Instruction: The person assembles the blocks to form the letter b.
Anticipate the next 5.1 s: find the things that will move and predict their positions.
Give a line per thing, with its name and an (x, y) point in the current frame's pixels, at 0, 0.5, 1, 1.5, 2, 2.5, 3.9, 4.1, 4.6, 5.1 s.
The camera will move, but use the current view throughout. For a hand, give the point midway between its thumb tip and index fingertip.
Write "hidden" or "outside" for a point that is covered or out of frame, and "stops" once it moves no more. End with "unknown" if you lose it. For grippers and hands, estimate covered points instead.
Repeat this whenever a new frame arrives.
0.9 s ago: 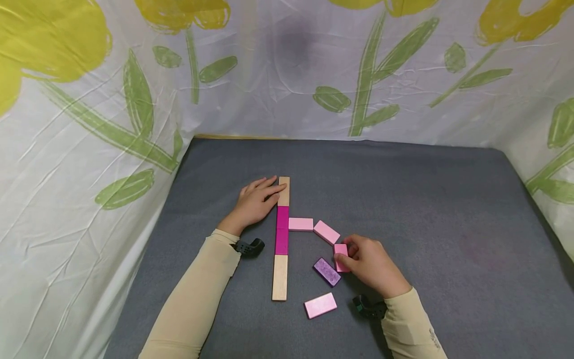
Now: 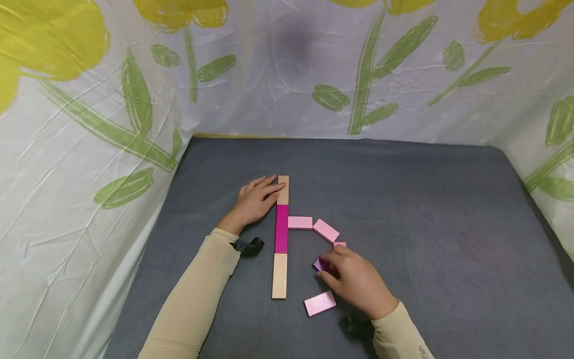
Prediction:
purple block: (323, 267) (320, 265) (308, 278) (301, 288) (298, 291) (297, 292) (302, 289) stops
light pink block: (319, 303) (319, 303) (319, 303) (319, 303) (319, 303) (319, 303) (329, 306) (329, 306) (334, 303) (335, 288)
right hand: (315, 268) (310, 269) (300, 278) (291, 288) (288, 291) (286, 292) (318, 310) (318, 312) (321, 309) (323, 297)

